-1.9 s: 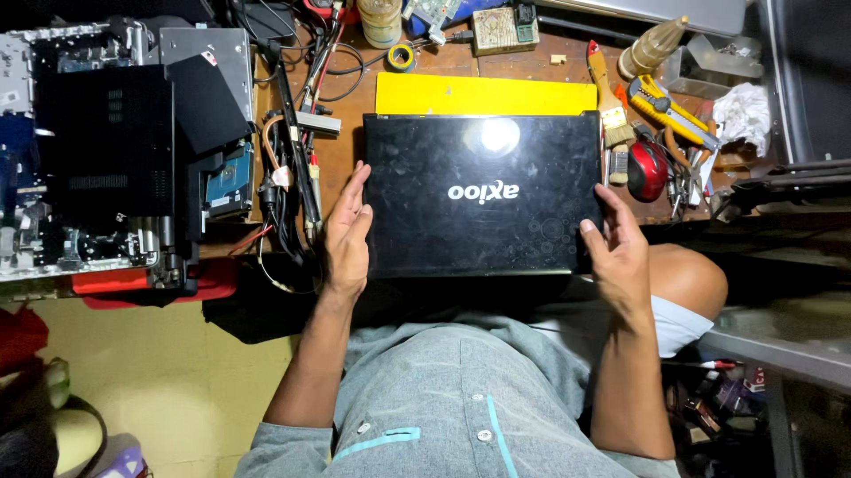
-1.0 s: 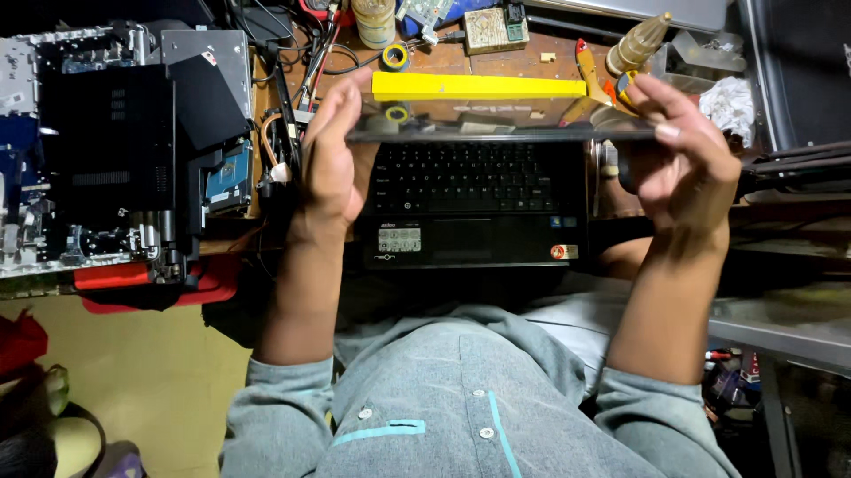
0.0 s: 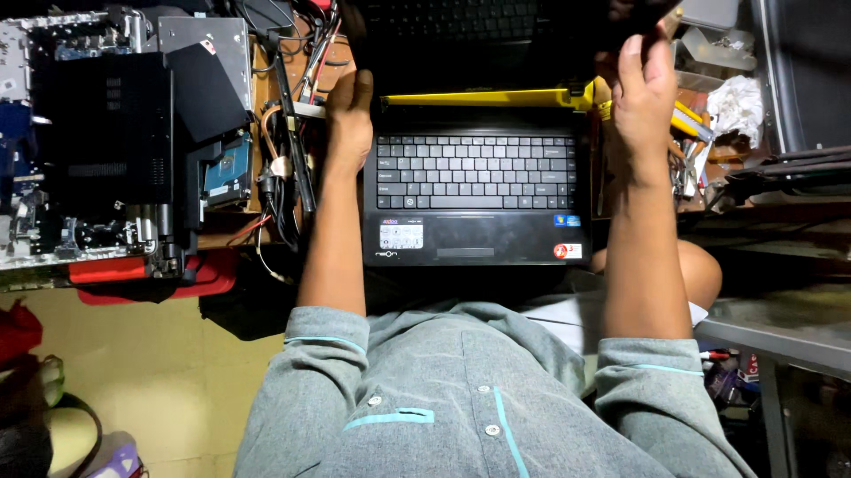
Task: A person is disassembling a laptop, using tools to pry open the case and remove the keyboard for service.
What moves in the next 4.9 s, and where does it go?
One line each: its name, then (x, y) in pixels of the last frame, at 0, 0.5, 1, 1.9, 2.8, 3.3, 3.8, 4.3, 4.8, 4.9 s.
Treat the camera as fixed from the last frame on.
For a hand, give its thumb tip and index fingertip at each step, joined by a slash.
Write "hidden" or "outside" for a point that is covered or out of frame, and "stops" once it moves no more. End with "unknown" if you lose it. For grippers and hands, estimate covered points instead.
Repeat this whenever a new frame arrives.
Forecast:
red-handled screwdriver: (601, 166) (601, 166) (601, 166) (601, 166) (599, 141) (750, 105) (691, 85) (664, 71) (647, 70) (651, 71)
left hand: (364, 72)/(370, 94) (364, 63)/(365, 90) (362, 66)/(369, 90) (356, 67)/(358, 96) (355, 68)/(356, 98) (356, 67)/(357, 98) (354, 66)/(357, 96) (353, 65)/(356, 95) stops
right hand: (632, 37)/(624, 18) (564, 139)/(573, 118) (470, 258)/(480, 224) (601, 164)/(596, 172) (599, 173)/(599, 173) (728, 107)/(710, 109) (791, 61)/(714, 84) (734, 43)/(680, 72) (699, 36)/(651, 72) (695, 44)/(653, 80)

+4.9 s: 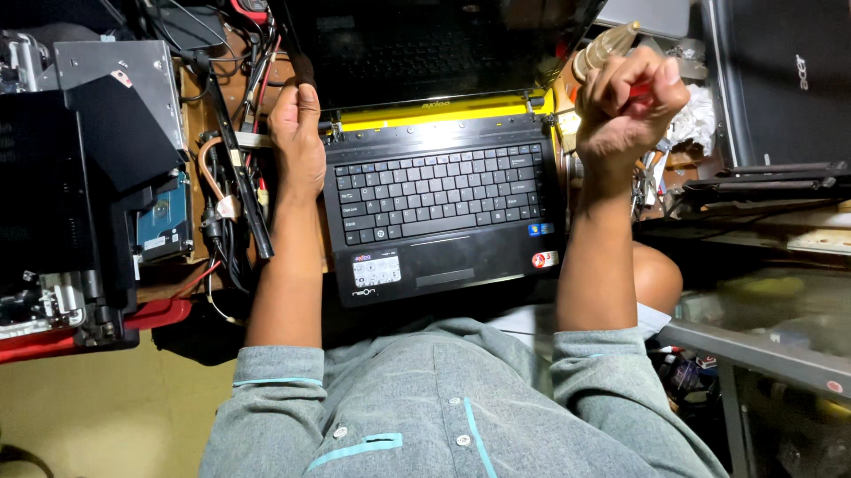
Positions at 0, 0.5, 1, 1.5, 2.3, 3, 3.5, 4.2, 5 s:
black Axioo laptop: (437, 153) (440, 142) (443, 142) (442, 138) (446, 135) (443, 136) stops
red-handled screwdriver: (625, 97) (626, 61) (649, 55) (619, 62) (611, 63) (625, 55) (615, 66) (612, 47) (622, 55)
left hand: (306, 86)/(304, 122) (305, 82)/(306, 119) (308, 85)/(307, 121) (306, 89)/(311, 120) (309, 91)/(318, 78) (305, 96)/(301, 73) (303, 101)/(300, 71) stops
right hand: (669, 70)/(626, 103) (687, 19)/(636, 35) (677, 14)/(648, 67) (691, 45)/(615, 47) (577, 74)/(576, 75) (593, 72)/(582, 69) (578, 74)/(576, 74) (573, 72)/(575, 68) (588, 74)/(577, 61)

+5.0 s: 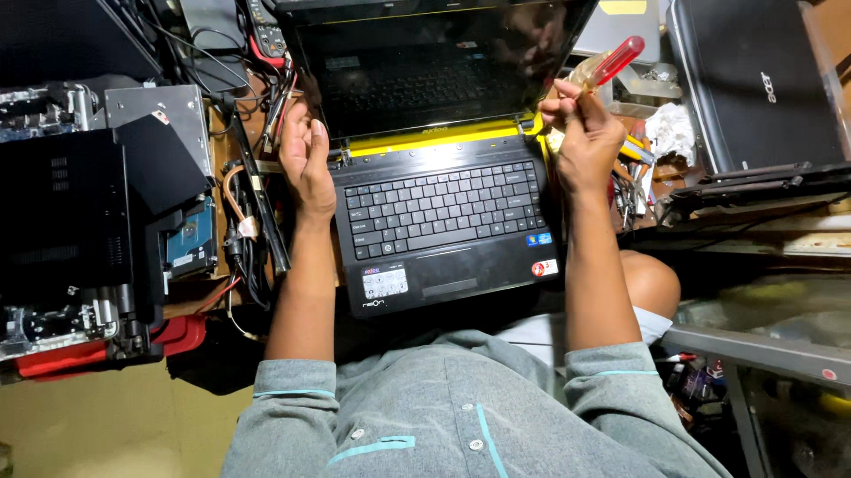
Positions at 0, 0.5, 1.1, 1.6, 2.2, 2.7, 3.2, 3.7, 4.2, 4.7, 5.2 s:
red-handled screwdriver: (596, 77) (608, 75) (599, 72) (599, 77) (594, 67) (606, 81) (604, 79) (598, 83) (577, 84) (599, 78) (602, 83)
right hand: (568, 95)/(557, 85) (573, 81)/(666, 29) (605, 58)/(599, 85) (627, 32)/(600, 61) (636, 27)/(615, 39) (644, 41)/(625, 45) (650, 47)/(644, 53) (633, 55)/(607, 56) (560, 85)/(563, 93) (555, 101)/(561, 92) (566, 105)/(563, 103)

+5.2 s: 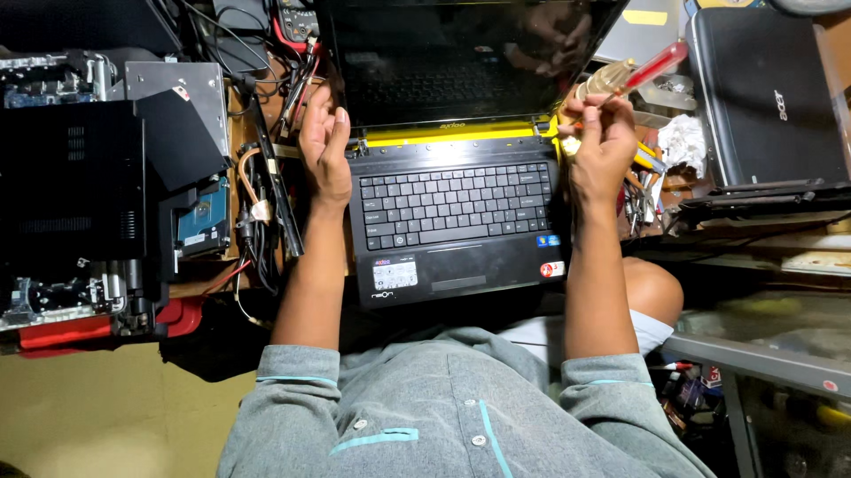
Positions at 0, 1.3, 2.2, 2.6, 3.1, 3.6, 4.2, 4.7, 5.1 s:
black Axioo laptop: (455, 153) (454, 152) (444, 151) (443, 151) (443, 151) (449, 148) (435, 155) (440, 151) (442, 150)
red-handled screwdriver: (628, 86) (503, 103) (394, 109) (384, 110) (366, 92) (329, 89) (306, 98) (322, 98) (326, 93)
left hand: (342, 114)/(334, 86) (380, 136)/(379, 133) (327, 115)/(351, 110) (331, 116)/(357, 114) (342, 124)/(359, 107) (353, 148)/(349, 149) (314, 130)/(354, 142) (348, 126)/(355, 145) (334, 134)/(350, 138)
right hand: (590, 107)/(587, 104) (454, 110)/(450, 107) (366, 133)/(356, 137) (360, 133)/(348, 140) (354, 126)/(351, 129) (335, 94)/(318, 51) (314, 62)/(307, 68) (326, 77)/(315, 64) (342, 67)/(314, 80)

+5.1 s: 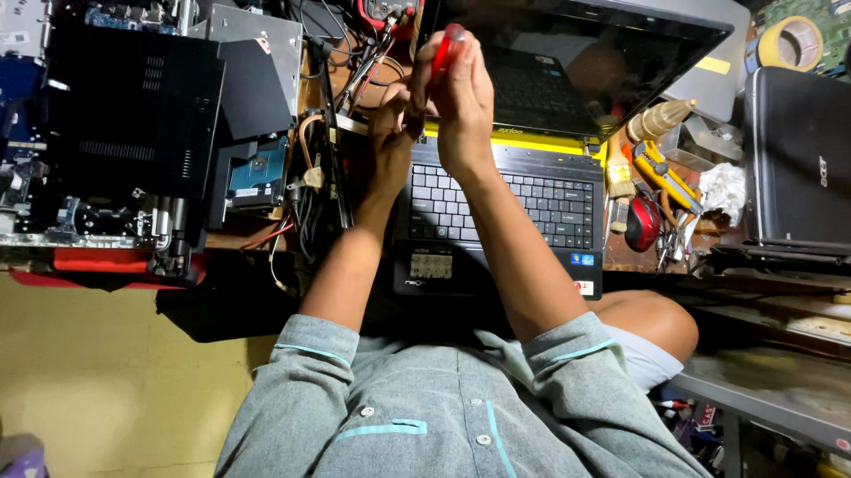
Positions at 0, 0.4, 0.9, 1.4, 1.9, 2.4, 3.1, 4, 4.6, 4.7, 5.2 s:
red-handled screwdriver: (437, 69) (445, 71) (434, 75) (428, 87) (429, 88) (443, 80) (441, 85) (443, 85) (445, 92) (446, 83) (445, 75)
left hand: (412, 113)/(421, 121) (432, 114)/(430, 122) (418, 129)/(421, 109) (410, 107)/(406, 117) (391, 101)/(416, 101) (397, 99)/(427, 93) (389, 96)/(424, 90) (391, 93)/(423, 91) (389, 95)/(420, 94) (387, 94)/(420, 92) (387, 97)/(426, 93)
right hand: (464, 46)/(428, 54) (471, 46)/(426, 51) (405, 93)/(409, 54) (408, 108)/(421, 118) (414, 108)/(405, 106) (423, 99)/(411, 93) (420, 103)/(405, 89) (410, 110)/(401, 95) (412, 110)/(401, 98) (422, 104)/(411, 79) (425, 102)/(407, 79)

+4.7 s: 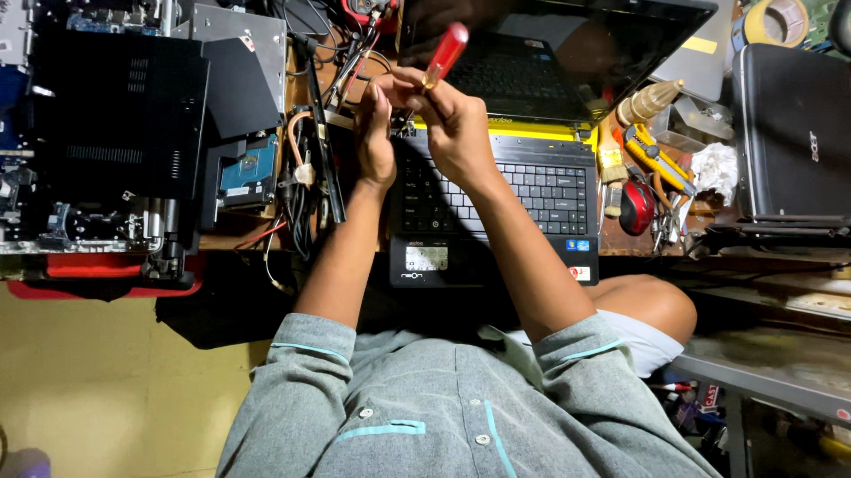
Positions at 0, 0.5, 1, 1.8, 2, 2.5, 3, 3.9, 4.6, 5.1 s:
black Axioo laptop: (501, 142) (499, 143) (497, 143) (502, 139) (504, 139) (507, 149) (507, 148) (501, 147) (508, 148) (537, 186)
red-handled screwdriver: (432, 76) (431, 68) (475, 73) (523, 90) (516, 83) (645, 123) (607, 168) (606, 175) (606, 175) hidden
left hand: (374, 89)/(407, 87) (374, 92)/(414, 87) (377, 90)/(407, 86) (423, 99)/(418, 101) (431, 103)/(432, 100) (415, 89)/(394, 54) (412, 98)/(391, 62) (399, 92)/(380, 55) (407, 90)/(399, 65) (438, 107)/(442, 102)
right hand: (410, 97)/(397, 72) (412, 96)/(393, 73) (437, 101)/(421, 79) (490, 89)/(481, 79) (481, 85)/(470, 78) (645, 147)/(626, 135) (605, 201)/(609, 189) (608, 213)/(615, 207) (632, 199)/(633, 207) (691, 127)/(731, 93)

